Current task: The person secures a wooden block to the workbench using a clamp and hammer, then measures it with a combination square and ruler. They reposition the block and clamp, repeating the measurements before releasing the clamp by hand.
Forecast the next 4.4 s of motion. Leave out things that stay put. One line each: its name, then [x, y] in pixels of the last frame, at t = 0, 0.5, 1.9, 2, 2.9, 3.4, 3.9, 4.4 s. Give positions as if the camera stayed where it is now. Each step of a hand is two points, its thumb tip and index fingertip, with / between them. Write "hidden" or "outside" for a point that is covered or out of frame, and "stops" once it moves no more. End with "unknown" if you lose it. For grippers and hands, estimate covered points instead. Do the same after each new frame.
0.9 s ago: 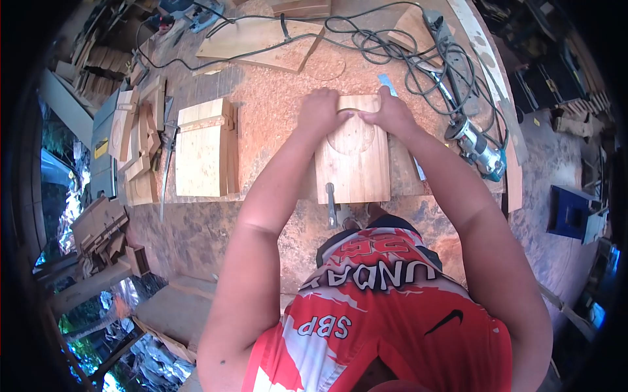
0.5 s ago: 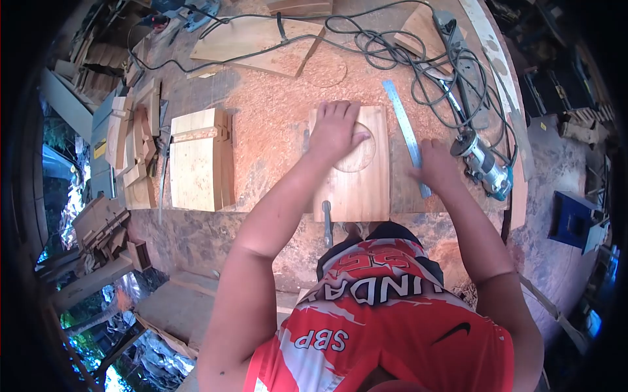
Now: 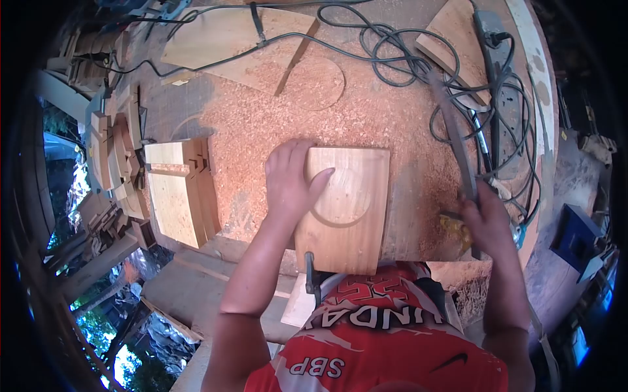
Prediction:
combination square with yellow head and steel ruler: [465, 171] [473, 128] [343, 84] [344, 85] [345, 88] [348, 87] [359, 72] [423, 50]
left hand: [333, 171]/[315, 141] [327, 176]/[296, 145] [320, 207]/[295, 193] [320, 208]/[296, 194] unknown
right hand: [464, 204]/[466, 193] [474, 154]/[461, 140] [308, 99]/[314, 91] [307, 99]/[313, 90] [306, 99]/[313, 96] [308, 99]/[313, 97] [315, 79]/[323, 76] [393, 54]/[390, 49]

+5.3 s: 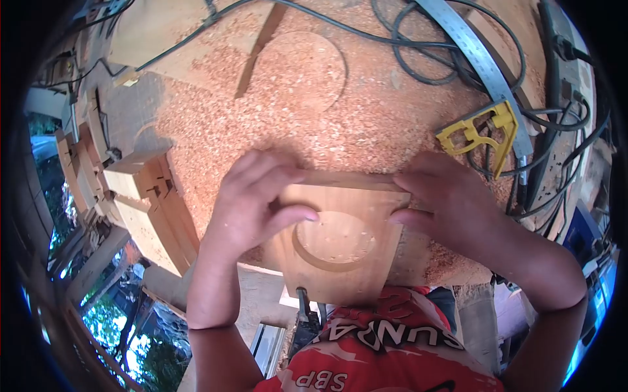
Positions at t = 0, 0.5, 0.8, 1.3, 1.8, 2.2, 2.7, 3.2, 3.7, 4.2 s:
left hand: [314, 216]/[303, 175] [291, 202]/[269, 174] [274, 216]/[274, 195] [285, 242]/[285, 234] [287, 244]/[287, 239] [286, 254]/[285, 251] [285, 253]/[284, 250] [289, 276]/[290, 275] [289, 274]/[288, 273] [294, 269]/[280, 244]
right hand: [401, 218]/[412, 188] [401, 219]/[403, 179] [398, 232]/[406, 192] [393, 245]/[400, 230] [395, 239]/[405, 220] [394, 240]/[405, 220] [397, 238]/[408, 218] [378, 270]/[383, 261] [376, 272]/[387, 259] [384, 283]/[405, 266]

